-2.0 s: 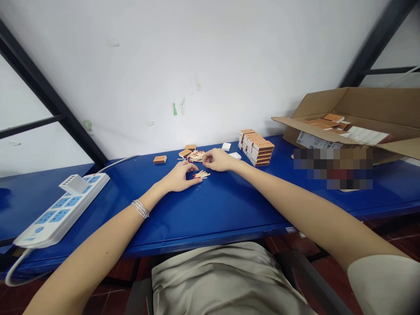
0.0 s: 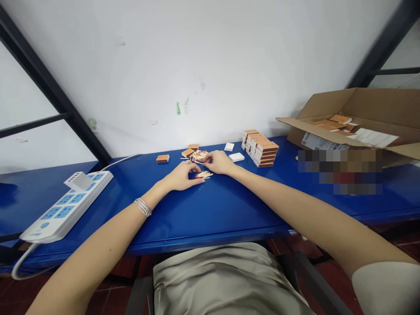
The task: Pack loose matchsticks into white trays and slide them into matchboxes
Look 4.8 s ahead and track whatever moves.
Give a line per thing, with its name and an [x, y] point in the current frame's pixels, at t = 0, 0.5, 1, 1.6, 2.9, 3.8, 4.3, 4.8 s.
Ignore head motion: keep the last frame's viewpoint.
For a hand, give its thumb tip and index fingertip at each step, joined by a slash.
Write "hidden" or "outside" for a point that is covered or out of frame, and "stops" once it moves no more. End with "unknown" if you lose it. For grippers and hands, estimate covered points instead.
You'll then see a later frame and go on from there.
red-tipped matchstick: hidden hidden hidden [206, 159] [197, 159] [197, 163] [197, 163] [202, 165]
left hand: [205, 181]/[201, 174] [205, 181]/[200, 174] [205, 181]/[197, 171] [205, 181]/[198, 172] [197, 162]/[195, 165] [196, 161]/[194, 164] [198, 162]/[195, 164] [200, 164]/[199, 168]
right hand: [205, 164]/[202, 164] [208, 156]/[207, 157] [210, 163]/[207, 162] [211, 157]/[210, 158] [200, 160]/[198, 163] [201, 168]/[199, 169] [198, 165]/[198, 166] [207, 166]/[205, 167]

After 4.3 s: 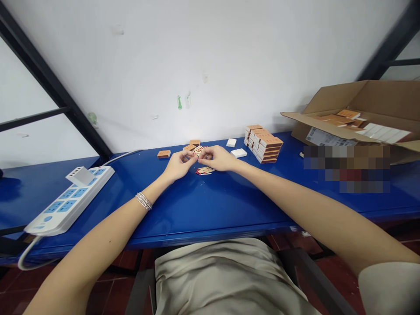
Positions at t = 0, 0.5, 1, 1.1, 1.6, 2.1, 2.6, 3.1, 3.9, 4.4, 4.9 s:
red-tipped matchstick: hidden hidden hidden hidden hidden [215, 154] [215, 154] [205, 163] hidden hidden hidden
left hand: [200, 157]/[197, 160] [202, 159]/[200, 163] [201, 164]/[203, 168] [200, 163]/[202, 167] [198, 163]/[199, 166] [192, 165]/[197, 165] [191, 167]/[197, 165] [190, 167]/[197, 165] [191, 166]/[199, 165] stops
right hand: [199, 160]/[200, 162] [209, 162]/[207, 162] [211, 155]/[209, 158] [212, 155]/[210, 157] [211, 155]/[210, 157] [217, 154]/[214, 155] [219, 153]/[217, 155] [215, 161]/[212, 163] [218, 153]/[216, 156] [211, 160]/[207, 162] [209, 154]/[207, 156]

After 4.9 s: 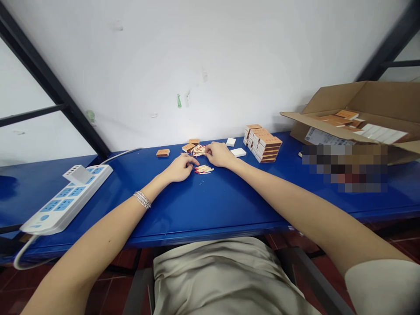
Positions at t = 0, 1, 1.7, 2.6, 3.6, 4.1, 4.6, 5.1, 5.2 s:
red-tipped matchstick: hidden [206, 154] [198, 164] hidden hidden hidden hidden hidden hidden
red-tipped matchstick: hidden hidden hidden hidden hidden [198, 158] [198, 158] [189, 160] [190, 159]
left hand: [190, 166]/[199, 166] [190, 165]/[198, 165] [187, 164]/[195, 161] [185, 163]/[193, 162] [184, 164]/[192, 163] [186, 165]/[196, 165] [184, 164]/[193, 163] [185, 159]/[185, 162] [186, 158]/[186, 160]

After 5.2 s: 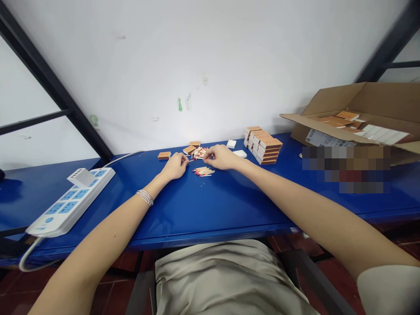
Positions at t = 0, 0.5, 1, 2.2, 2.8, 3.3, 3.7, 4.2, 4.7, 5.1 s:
red-tipped matchstick: hidden hidden hidden hidden hidden hidden [209, 155] [199, 165] hidden hidden
left hand: [187, 160]/[188, 163] [198, 156]/[194, 154] [189, 165]/[196, 166] [184, 167]/[194, 166] [185, 167]/[197, 167] [185, 167]/[196, 167] [185, 167]/[197, 167] [184, 167]/[195, 166] [187, 167]/[198, 167] [187, 167]/[198, 167]
right hand: [206, 161]/[203, 162] [194, 157]/[194, 156] [204, 161]/[201, 162] [210, 156]/[208, 159] [205, 160]/[203, 161] [206, 159]/[205, 161] [211, 155]/[209, 155] [208, 162]/[204, 163] [218, 154]/[216, 154] [215, 154]/[212, 155]

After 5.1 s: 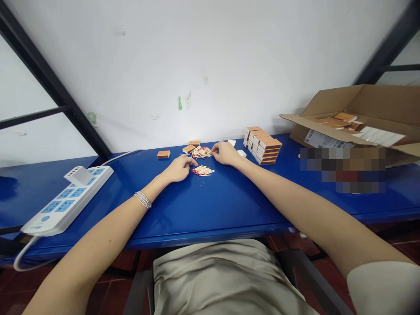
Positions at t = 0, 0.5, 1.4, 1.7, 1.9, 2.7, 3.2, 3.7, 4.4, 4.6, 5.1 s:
right hand: [215, 153]/[212, 154] [210, 158]/[207, 159] [218, 153]/[216, 155] [217, 153]/[216, 155] [217, 151]/[217, 153] [213, 156]/[212, 156] [214, 154]/[212, 155] [208, 163]/[204, 163] [214, 155]/[212, 156] [215, 154]/[213, 156] [210, 158]/[208, 159]

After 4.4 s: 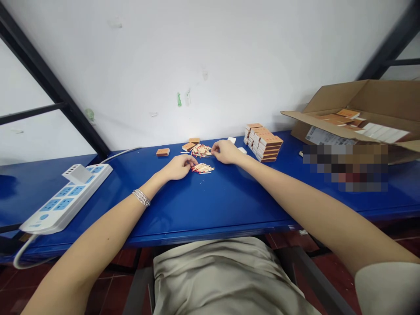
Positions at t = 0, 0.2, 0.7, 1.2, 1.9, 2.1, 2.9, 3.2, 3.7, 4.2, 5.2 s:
right hand: [214, 152]/[212, 154] [215, 152]/[213, 154] [210, 156]/[208, 156] [211, 156]/[209, 158] [208, 156]/[207, 159] [205, 158]/[205, 161] [208, 160]/[206, 161] [212, 154]/[210, 154] [214, 152]/[212, 154] [213, 152]/[211, 154] [213, 148]/[211, 150]

